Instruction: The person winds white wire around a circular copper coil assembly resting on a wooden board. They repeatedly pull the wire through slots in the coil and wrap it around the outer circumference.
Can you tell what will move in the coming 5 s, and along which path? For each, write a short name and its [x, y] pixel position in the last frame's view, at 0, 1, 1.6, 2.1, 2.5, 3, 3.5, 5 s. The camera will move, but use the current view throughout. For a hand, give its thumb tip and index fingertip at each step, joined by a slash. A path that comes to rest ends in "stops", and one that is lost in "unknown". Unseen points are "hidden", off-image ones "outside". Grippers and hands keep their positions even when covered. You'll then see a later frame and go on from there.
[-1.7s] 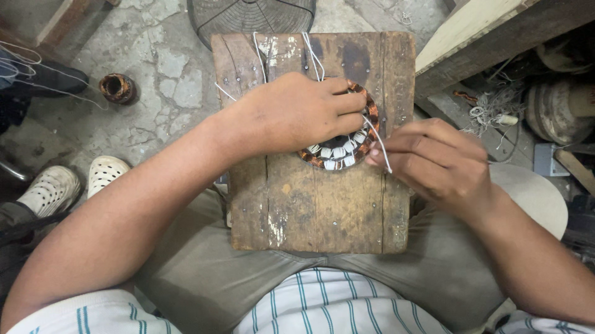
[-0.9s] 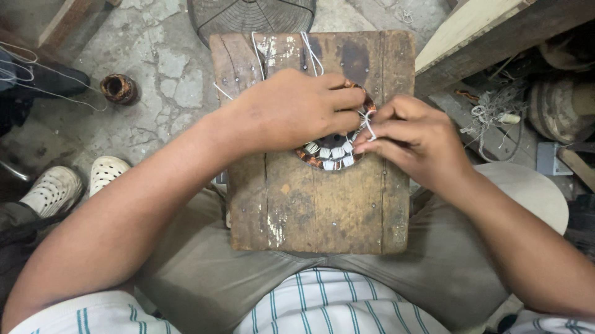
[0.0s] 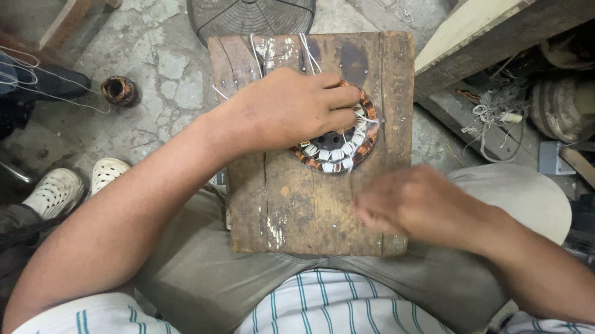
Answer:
white wire: [366, 120] [352, 190] [352, 190] [349, 175] [350, 186] [341, 147] [331, 138] [311, 127]
left hand: [324, 123]/[342, 117] [316, 117]/[332, 114] [315, 112]/[334, 109] [317, 114]/[335, 107] [318, 109]/[338, 105] [329, 119]/[338, 104] [305, 130]/[322, 105] [243, 52]/[242, 45]
right hand: [363, 222]/[387, 218] [388, 322]/[399, 301] [366, 265]/[372, 258] [345, 201]/[357, 199] [373, 296]/[379, 289] [341, 199]/[360, 195] [340, 198]/[357, 196] [341, 193]/[357, 196]

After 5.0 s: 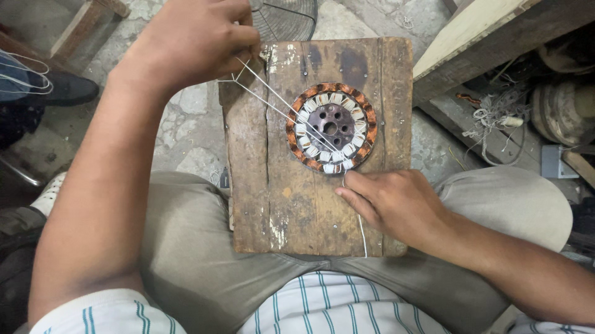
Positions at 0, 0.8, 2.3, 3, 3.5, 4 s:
white wire: [311, 128] [308, 127] [304, 127] [298, 127] [294, 127] [307, 126]
left hand: [245, 54]/[244, 47] [232, 43]/[228, 37] [203, 34]/[209, 29] [219, 87]/[240, 43] [192, 36]/[195, 40] outside/[190, 14]
right hand: [341, 193]/[358, 197] [343, 193]/[359, 195] [342, 193]/[357, 193] [343, 193]/[357, 194] [347, 194]/[358, 195] [370, 237]/[382, 233]

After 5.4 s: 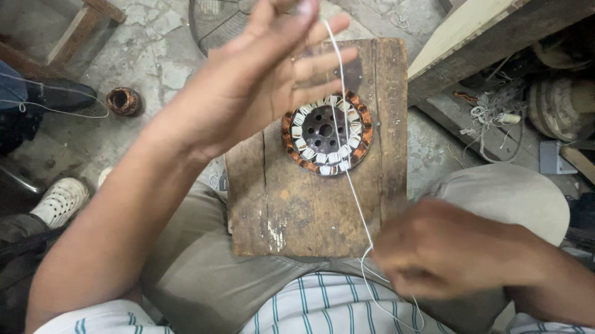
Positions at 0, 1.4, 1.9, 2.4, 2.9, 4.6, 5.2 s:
white wire: [350, 181] [364, 190] [385, 222] [384, 233] [392, 233] [302, 98] [293, 55]
left hand: [298, 29]/outside [367, 150]/[371, 111] [347, 149]/[349, 141] [336, 164]/[350, 162] [337, 167]/[356, 158] [158, 16]/[138, 18] outside/[168, 0]
right hand: [398, 276]/[414, 273] [387, 237]/[392, 231] outside/[489, 324] outside/[472, 323] outside/[508, 324] [524, 213]/[526, 222] [558, 125]/[576, 104]

